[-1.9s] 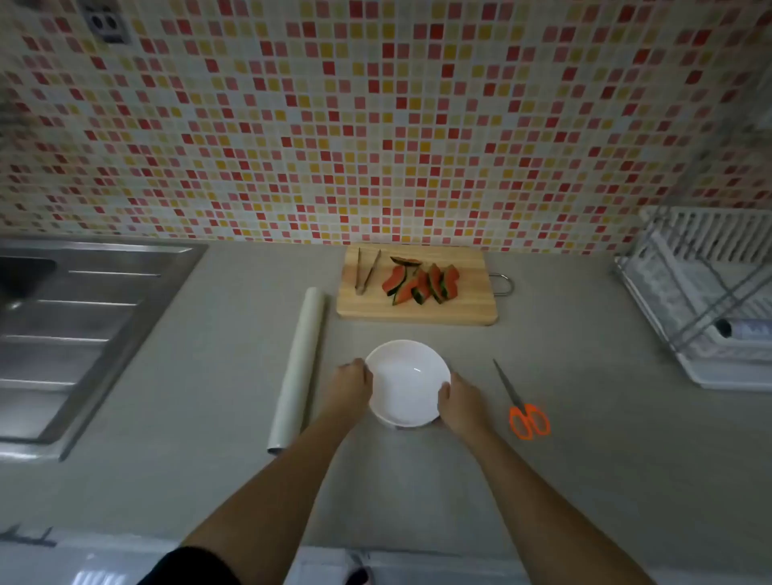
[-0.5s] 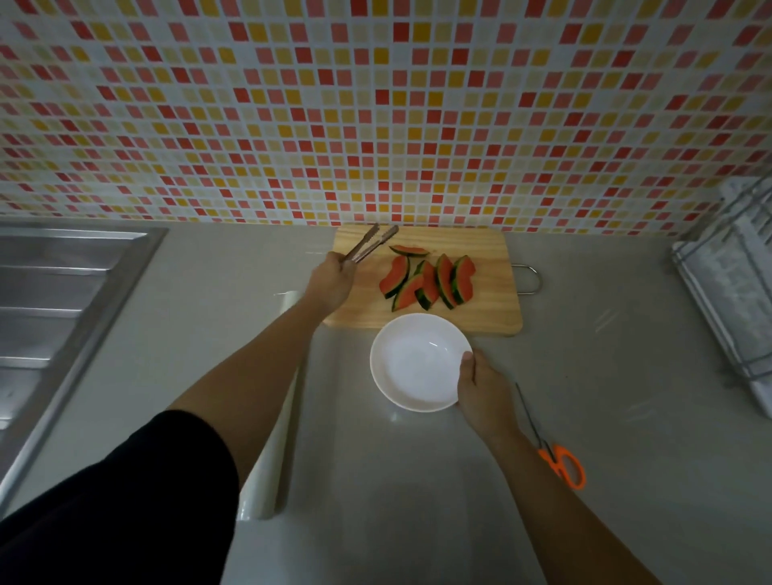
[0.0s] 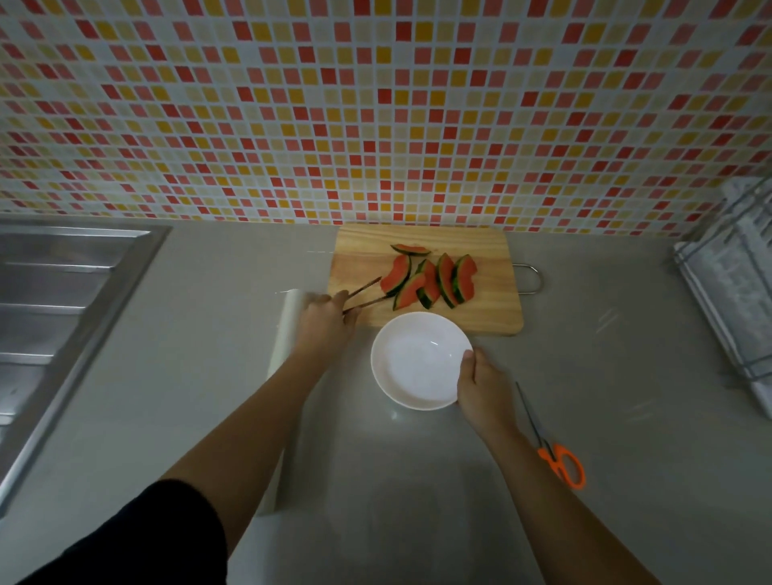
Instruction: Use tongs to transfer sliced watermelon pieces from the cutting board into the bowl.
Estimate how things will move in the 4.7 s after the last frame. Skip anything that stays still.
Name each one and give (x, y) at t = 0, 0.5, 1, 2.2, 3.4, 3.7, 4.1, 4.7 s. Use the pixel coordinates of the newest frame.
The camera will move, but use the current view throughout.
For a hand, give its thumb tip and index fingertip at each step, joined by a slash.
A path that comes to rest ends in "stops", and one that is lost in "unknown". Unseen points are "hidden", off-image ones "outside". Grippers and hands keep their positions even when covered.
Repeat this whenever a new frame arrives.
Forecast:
metal tongs: (362, 298) (363, 288) (355, 299) (363, 297) (396, 284) (404, 277) (409, 280) (409, 372)
watermelon slice: (396, 275) (386, 267) (381, 273) (408, 371) stops
watermelon slice: (428, 283) (428, 283) (428, 283) (428, 283) (428, 283) (433, 278) (430, 279) (426, 366)
left hand: (356, 303)/(345, 294) (346, 303)/(349, 316) (340, 305)/(345, 322) (347, 306)/(342, 318) (378, 283)/(377, 296) (386, 281)/(386, 294) (394, 279)/(386, 293) (385, 367)/(375, 384)

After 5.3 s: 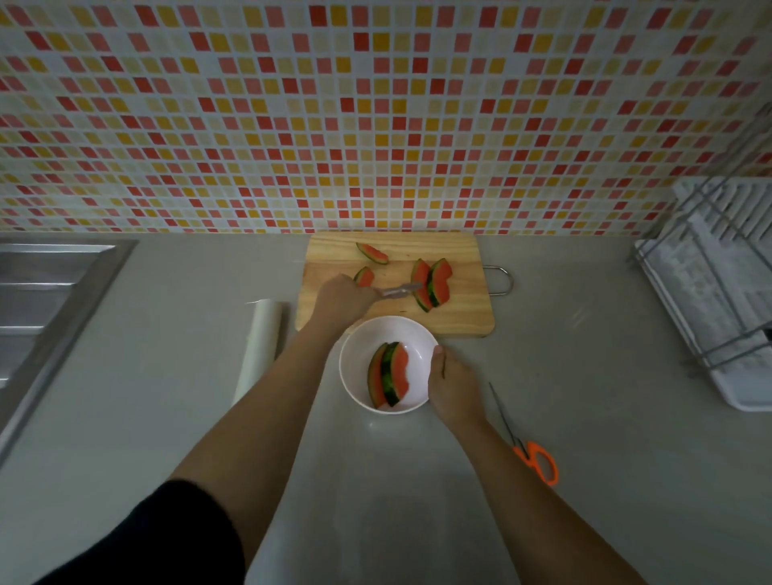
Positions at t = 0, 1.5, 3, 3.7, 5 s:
metal tongs: (396, 292) (384, 374) (366, 310) (386, 378) (379, 383)
watermelon slice: (421, 285) (405, 371) (389, 371) stops
watermelon slice: (440, 282) (440, 282) (404, 300) (413, 376) (404, 375)
left hand: (380, 288)/(369, 307) (362, 364)/(346, 384) (346, 321)/(339, 333) (360, 373)/(350, 389) (367, 382)/(360, 388)
right hand: (439, 348)/(430, 379) (442, 343)/(428, 370) stops

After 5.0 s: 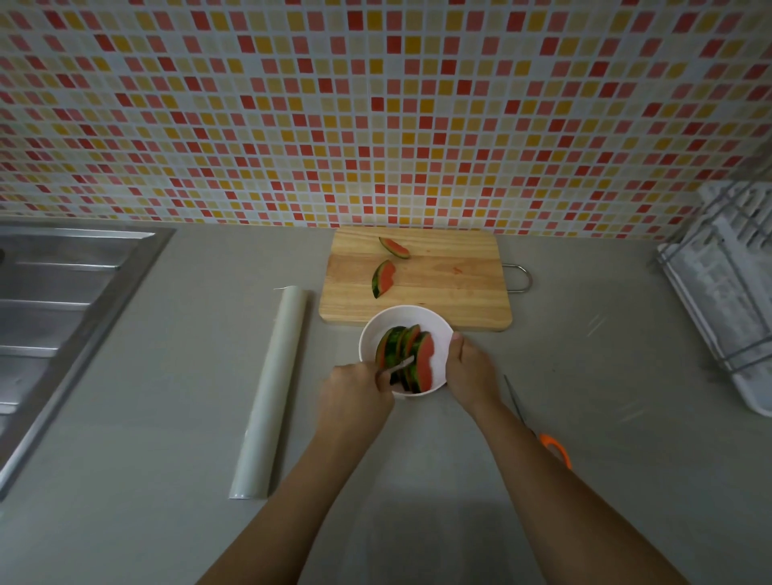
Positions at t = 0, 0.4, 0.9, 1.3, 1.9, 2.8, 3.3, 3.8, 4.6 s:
metal tongs: (398, 367) (426, 361) (388, 298) (371, 280) (358, 288) (378, 258) (380, 256) (428, 344) (359, 257)
watermelon slice: (382, 279) (382, 279) (382, 279) (395, 275) (387, 278) (430, 388) stops
small watermelon slice: (394, 247) (394, 247) (394, 247) (394, 247) (394, 247) (394, 246) (404, 250) (444, 357) (442, 393)
left hand: (387, 364)/(380, 371) (416, 363)/(408, 363) (370, 305)/(362, 319) (355, 290)/(351, 302) (341, 309)/(343, 325) (364, 264)/(364, 283) (358, 269)/(354, 281) (421, 335)/(388, 347) (353, 273)/(346, 277)

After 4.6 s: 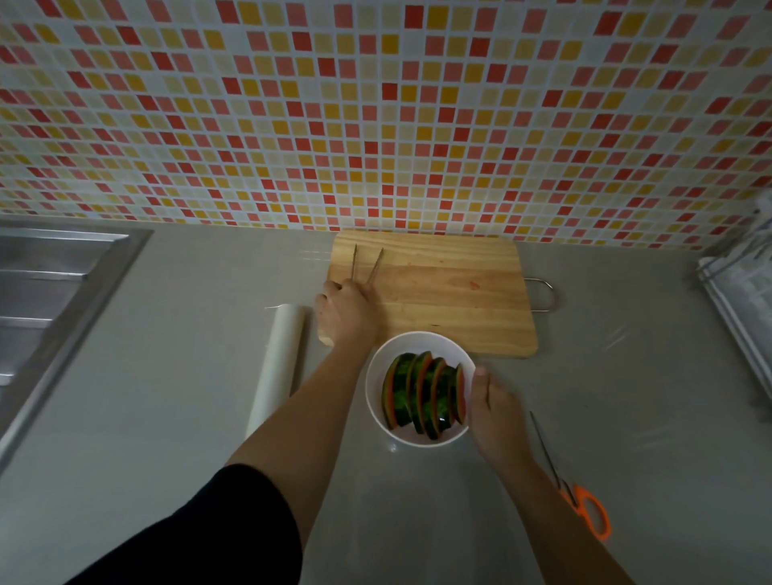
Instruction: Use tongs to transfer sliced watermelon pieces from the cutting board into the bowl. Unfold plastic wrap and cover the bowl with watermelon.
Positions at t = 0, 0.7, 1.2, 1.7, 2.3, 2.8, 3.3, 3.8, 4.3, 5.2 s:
white bowl: (422, 388) (422, 414) (414, 455) (422, 460) stops
roll of plastic wrap: (274, 376) (274, 376) (260, 438) (269, 443) (294, 415) (383, 441) (394, 464) (415, 467) (441, 463) (399, 368)
left hand: (356, 288)/(348, 292) (362, 377)/(368, 415) (269, 395)/(290, 409) (278, 408)/(282, 410) (316, 380)/(299, 372) (396, 395)/(374, 376) (409, 421)/(397, 371) (425, 420)/(422, 372) (430, 397)/(442, 377) (385, 330)/(409, 324)
right hand: (481, 369)/(464, 399) (478, 385)/(467, 421) (476, 417)/(456, 430) (452, 387)/(450, 354) (391, 335)/(387, 316) (421, 248)/(419, 249) (471, 251)/(471, 253) (464, 254)/(458, 243) (512, 227)/(495, 225) (499, 315)/(502, 321)

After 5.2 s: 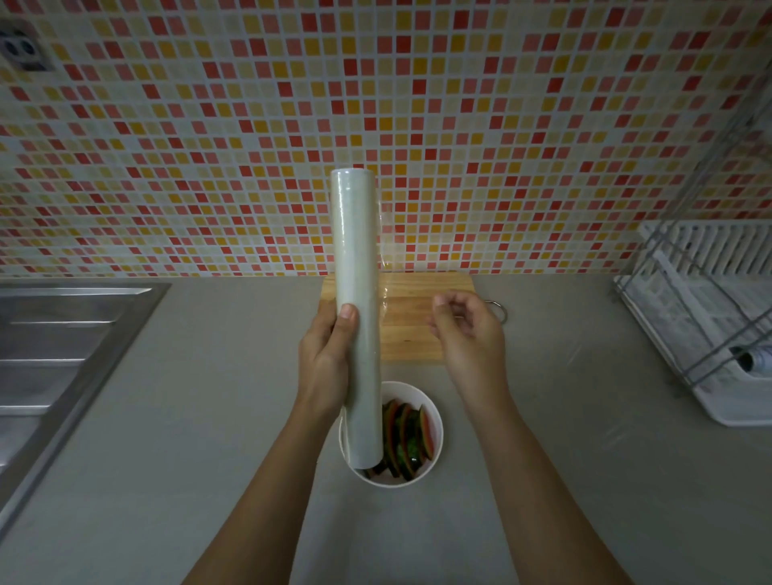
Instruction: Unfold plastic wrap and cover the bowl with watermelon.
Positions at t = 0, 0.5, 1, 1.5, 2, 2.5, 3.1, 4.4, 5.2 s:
roll of plastic wrap: (359, 318) (364, 296) (368, 283) (364, 278) (370, 288) (388, 388) (394, 413) (394, 421) (392, 434)
left hand: (353, 305)/(371, 308) (358, 286)/(378, 295) (362, 267)/(381, 285) (359, 258)/(379, 272) (366, 256)/(381, 286) (387, 337)/(411, 359) (396, 369)/(405, 398) (405, 384)/(384, 385) (408, 404)/(380, 396)
right hand: (427, 296)/(428, 299) (393, 320)/(399, 320) (376, 371)/(389, 373) (379, 400)/(389, 400) (390, 414)/(396, 414) (421, 322)/(396, 355) (447, 359)/(427, 362) (457, 379)/(441, 385) (450, 440)/(416, 497)

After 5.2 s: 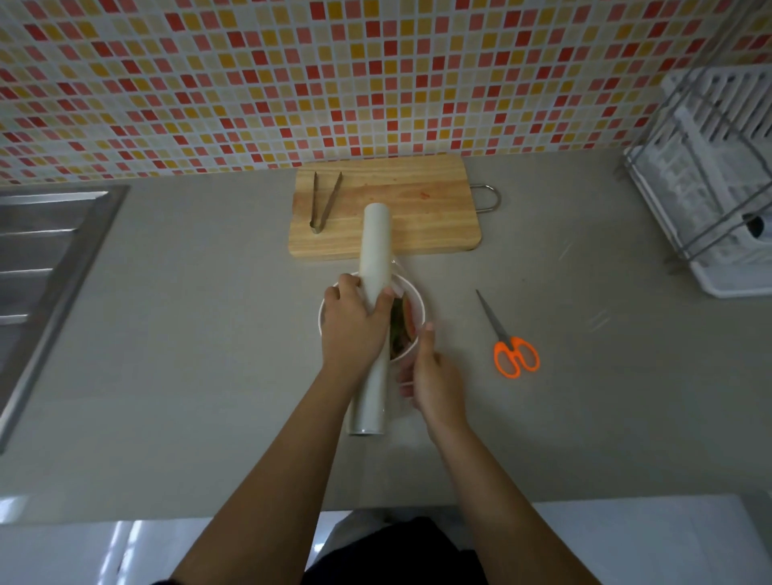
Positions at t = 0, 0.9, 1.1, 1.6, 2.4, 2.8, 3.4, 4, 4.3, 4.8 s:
white bowl: (393, 317) (393, 317) (393, 317) (393, 317) (373, 322) (369, 324) (363, 322) (383, 301) stops
roll of plastic wrap: (373, 318) (376, 322) (373, 320) (359, 321) (343, 324) (318, 328) (293, 332) (305, 319) stops
left hand: (387, 288)/(359, 283) (393, 294)/(362, 284) (386, 288)/(357, 281) (359, 280)/(348, 280) (349, 295)/(336, 288) (351, 305)/(316, 298) (312, 303)/(287, 300) (304, 297)/(307, 313) (316, 313)/(307, 319) (315, 328)/(311, 327)
right hand: (431, 320)/(398, 374) (434, 345)/(406, 386) (441, 344)/(422, 389) (464, 354)/(438, 368) (418, 294)/(397, 295) (415, 292)/(396, 295) (417, 291)/(399, 289) (433, 271)/(416, 275) (434, 271)/(418, 286) (436, 273)/(422, 294)

